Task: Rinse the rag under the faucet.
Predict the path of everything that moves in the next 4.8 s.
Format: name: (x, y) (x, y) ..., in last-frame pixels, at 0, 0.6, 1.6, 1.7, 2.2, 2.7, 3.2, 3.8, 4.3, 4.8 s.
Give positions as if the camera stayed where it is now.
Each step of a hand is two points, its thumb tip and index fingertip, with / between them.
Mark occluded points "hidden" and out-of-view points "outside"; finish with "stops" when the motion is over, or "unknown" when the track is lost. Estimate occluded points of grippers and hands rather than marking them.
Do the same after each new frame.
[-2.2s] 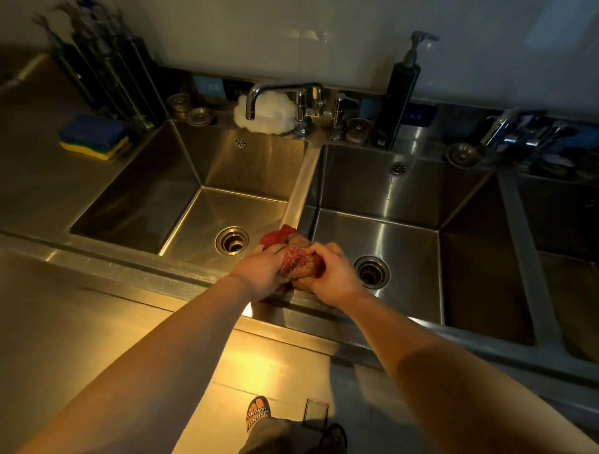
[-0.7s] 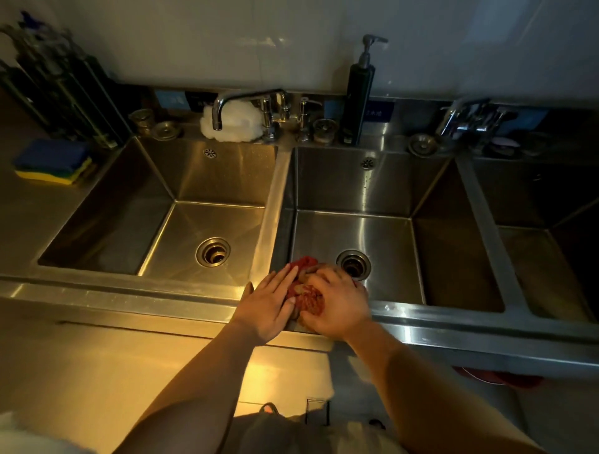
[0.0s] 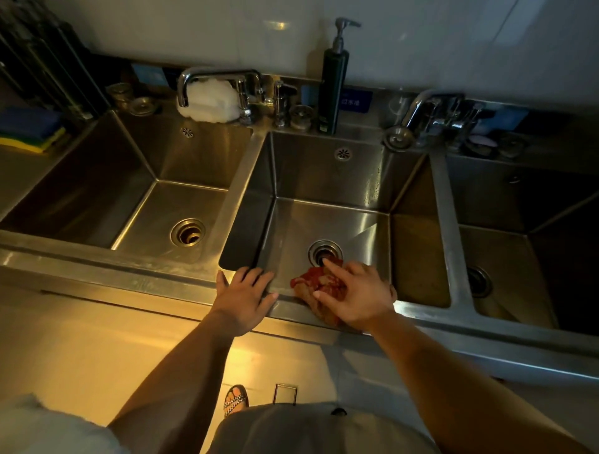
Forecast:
red and tan rag: (320, 289) (309, 284) (423, 270) (436, 262) (441, 274) (438, 246) (435, 219) (433, 220) (432, 211) (429, 198)
left hand: (275, 290)/(272, 268) (281, 286)/(282, 263) (368, 295)/(367, 280) (376, 294)/(375, 278) (390, 297)/(388, 282) (394, 297)/(388, 276) (380, 273)/(373, 259) (381, 272)/(372, 258) (383, 273)/(376, 257) (384, 276)/(379, 259)
right hand: (317, 291)/(327, 256) (299, 296)/(305, 271) (414, 296)/(411, 270) (424, 297)/(426, 268) (424, 290)/(427, 263) (428, 254)/(432, 235) (425, 226)/(429, 211) (424, 229)/(428, 212) (424, 218)/(428, 202) (421, 203)/(425, 189)

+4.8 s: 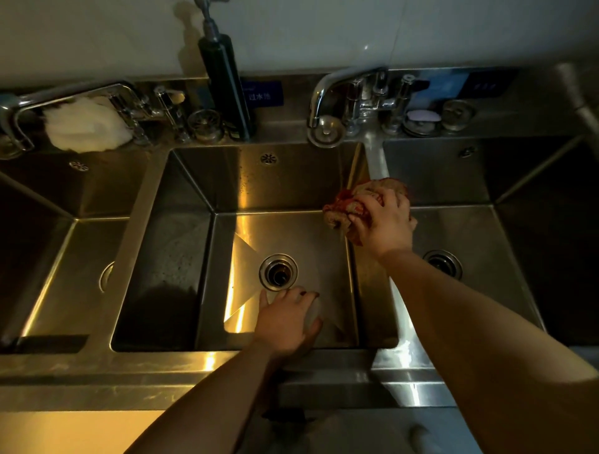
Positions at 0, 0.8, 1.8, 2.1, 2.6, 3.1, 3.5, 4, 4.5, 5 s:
red and tan rag: (363, 206) (385, 244) (368, 166) (366, 158) (369, 191) (378, 272) (372, 321) (303, 344) (233, 344) (181, 355)
left hand: (321, 315)/(317, 289) (378, 278)/(352, 221) (357, 188)/(348, 151) (356, 180)/(346, 150) (353, 216)/(345, 182) (360, 302)/(339, 258) (324, 331)/(303, 295) (261, 342)/(255, 321) (197, 354)/(191, 328) (165, 389)/(178, 319)
right hand: (354, 215)/(358, 195) (378, 265)/(407, 229) (362, 178)/(379, 154) (359, 170)/(377, 144) (366, 207)/(381, 181) (375, 291)/(391, 260) (375, 336)/(387, 292) (301, 355)/(314, 317) (227, 351)/(245, 318) (176, 360)/(189, 329)

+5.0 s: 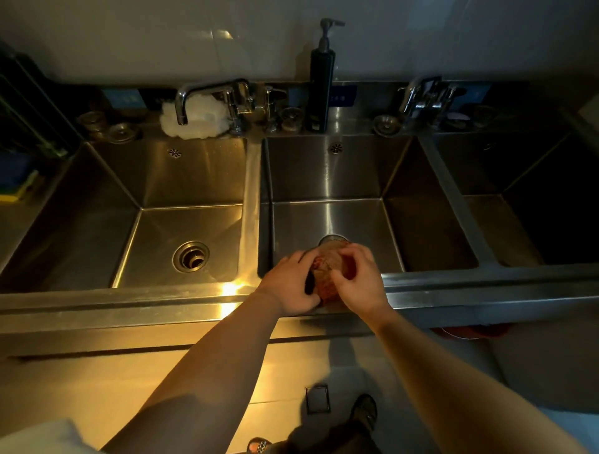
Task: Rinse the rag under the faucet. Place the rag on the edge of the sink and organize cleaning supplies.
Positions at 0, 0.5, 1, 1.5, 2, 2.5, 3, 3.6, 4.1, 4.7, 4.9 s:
red and tan rag: (330, 271) (319, 261) (274, 225) (189, 236) (113, 245) (63, 225) (15, 227) (23, 260) outside stops
left hand: (319, 297)/(320, 247) (311, 273)/(305, 245) (262, 232)/(257, 193) (127, 242)/(136, 204) (23, 257)/(24, 219) outside outside outside (45, 199)/(62, 181) (162, 181)/(172, 164) (166, 168)/(179, 148)
right hand: (330, 272)/(337, 250) (315, 261)/(317, 240) (258, 225)/(264, 191) (130, 242)/(139, 212) (8, 255)/(21, 225) outside outside outside (60, 207)/(68, 193) (175, 188)/(183, 178) (184, 173)/(190, 163)

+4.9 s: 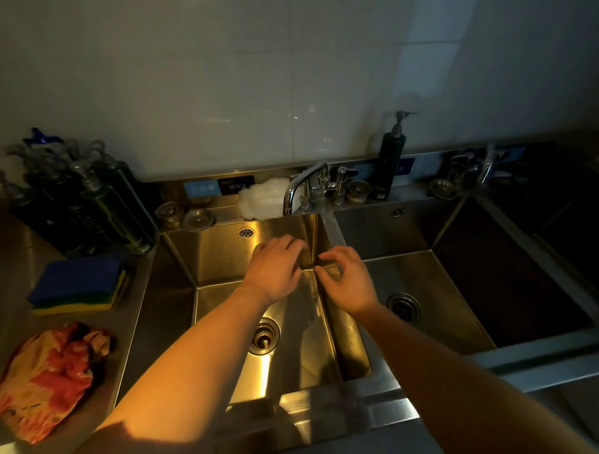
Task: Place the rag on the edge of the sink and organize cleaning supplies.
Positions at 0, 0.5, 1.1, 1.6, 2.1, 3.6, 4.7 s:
white fluffy scrubber: (269, 199) (269, 199) (269, 199) (272, 195) (271, 200) (342, 153) (351, 185)
left hand: (298, 266)/(306, 244) (280, 218)/(287, 198) (277, 183)/(280, 166) (278, 197)/(278, 181) (277, 206)/(280, 191) (355, 149)/(363, 135) (371, 170)/(363, 157)
right hand: (316, 269)/(318, 257) (303, 213)/(306, 198) (304, 178)/(306, 164) (316, 191)/(317, 180) (316, 202)/(318, 193) (375, 191)/(379, 180) (384, 158)/(405, 140)

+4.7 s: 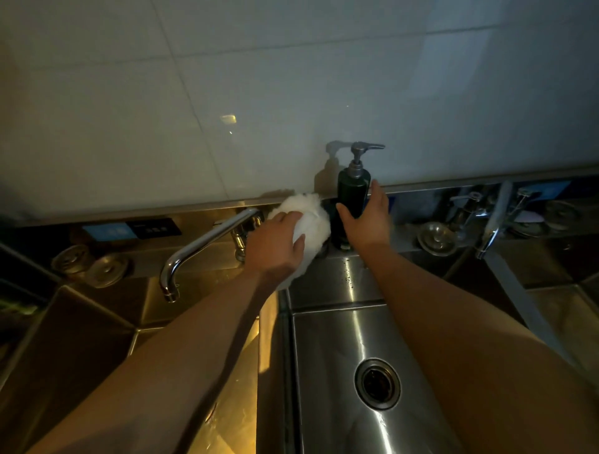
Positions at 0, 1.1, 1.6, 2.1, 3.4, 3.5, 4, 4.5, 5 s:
white fluffy scrubber: (299, 234) (245, 332) outside outside outside outside outside outside outside
dark green pump bottle: (352, 201) (306, 293) (122, 410) outside outside outside outside outside outside
left hand: (306, 231)/(300, 209) (236, 332)/(241, 303) outside/(38, 414) outside outside outside outside outside outside
right hand: (337, 206)/(372, 179) (286, 300)/(312, 257) (78, 433)/(117, 361) outside outside outside outside outside outside

